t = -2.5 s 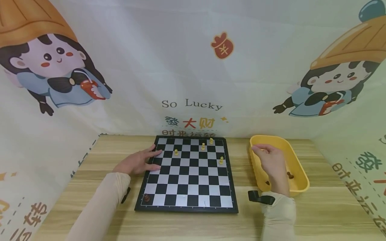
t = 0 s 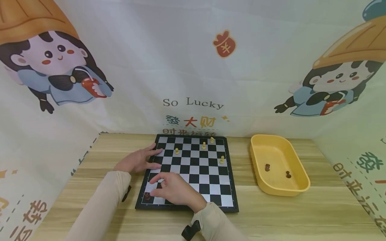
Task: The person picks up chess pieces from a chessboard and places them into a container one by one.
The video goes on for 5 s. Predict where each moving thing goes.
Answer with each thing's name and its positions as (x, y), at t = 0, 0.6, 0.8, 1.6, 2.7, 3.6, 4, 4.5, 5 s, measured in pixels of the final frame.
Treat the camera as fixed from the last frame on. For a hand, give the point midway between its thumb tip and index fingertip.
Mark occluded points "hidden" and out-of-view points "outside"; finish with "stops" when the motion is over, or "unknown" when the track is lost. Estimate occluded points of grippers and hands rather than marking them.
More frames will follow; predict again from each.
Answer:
dark brown chess piece: (147, 196) (147, 196) (147, 196) (147, 195) (148, 194) (170, 175) (188, 161) (215, 149) (236, 145)
right hand: (150, 183) (144, 187) (143, 189) (145, 193) (146, 192) (165, 173) (183, 160) (208, 150) (226, 146)

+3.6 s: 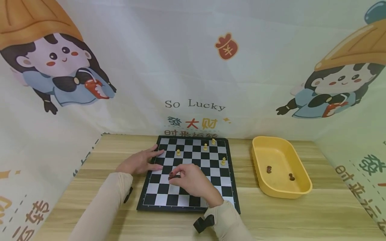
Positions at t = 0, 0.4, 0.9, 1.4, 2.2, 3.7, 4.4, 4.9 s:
dark brown chess piece: (172, 176) (190, 162) (217, 150) (238, 146) (265, 149) (267, 182) stops
right hand: (167, 174) (184, 161) (209, 151) (228, 147) (252, 149) (262, 146) (227, 147) (219, 151)

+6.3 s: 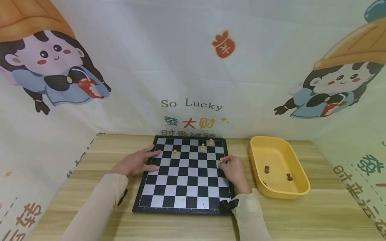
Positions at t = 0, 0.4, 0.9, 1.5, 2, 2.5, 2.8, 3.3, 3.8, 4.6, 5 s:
yellow chess pawn: (221, 161) (221, 161) (222, 160) (230, 152) (239, 150) (259, 150) (267, 151) (278, 155) hidden hidden hidden
right hand: (214, 160) (214, 159) (214, 159) (222, 150) (231, 148) (248, 148) (255, 150) (265, 152) (264, 153) (244, 149) (229, 147)

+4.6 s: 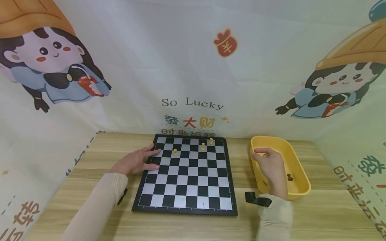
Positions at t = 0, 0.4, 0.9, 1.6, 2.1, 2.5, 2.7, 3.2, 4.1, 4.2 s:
right hand: (244, 149) (230, 147) (216, 143) (208, 141) (206, 140) (205, 140) (205, 140) (205, 139) (204, 137) (204, 136)

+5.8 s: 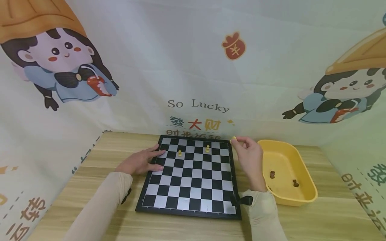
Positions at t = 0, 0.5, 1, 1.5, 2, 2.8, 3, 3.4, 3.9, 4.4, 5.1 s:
yellow chess piece: (234, 139) (244, 138) (261, 138) (279, 143) (284, 145) (266, 175) stops
right hand: (226, 138) (235, 138) (251, 139) (266, 142) (271, 143) (259, 141) (251, 140) (233, 140) (215, 141) (207, 143) (202, 143)

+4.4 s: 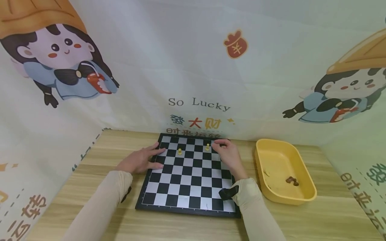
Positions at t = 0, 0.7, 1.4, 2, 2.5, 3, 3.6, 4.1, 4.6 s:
yellow chess piece with round top: (207, 147) (207, 147) (208, 146) (208, 146) (208, 146) (207, 144) (211, 144) (216, 144) (224, 142)
right hand: (207, 142) (202, 141) (201, 145) (201, 146) (201, 144) (200, 144) (204, 144) (208, 144) (215, 141)

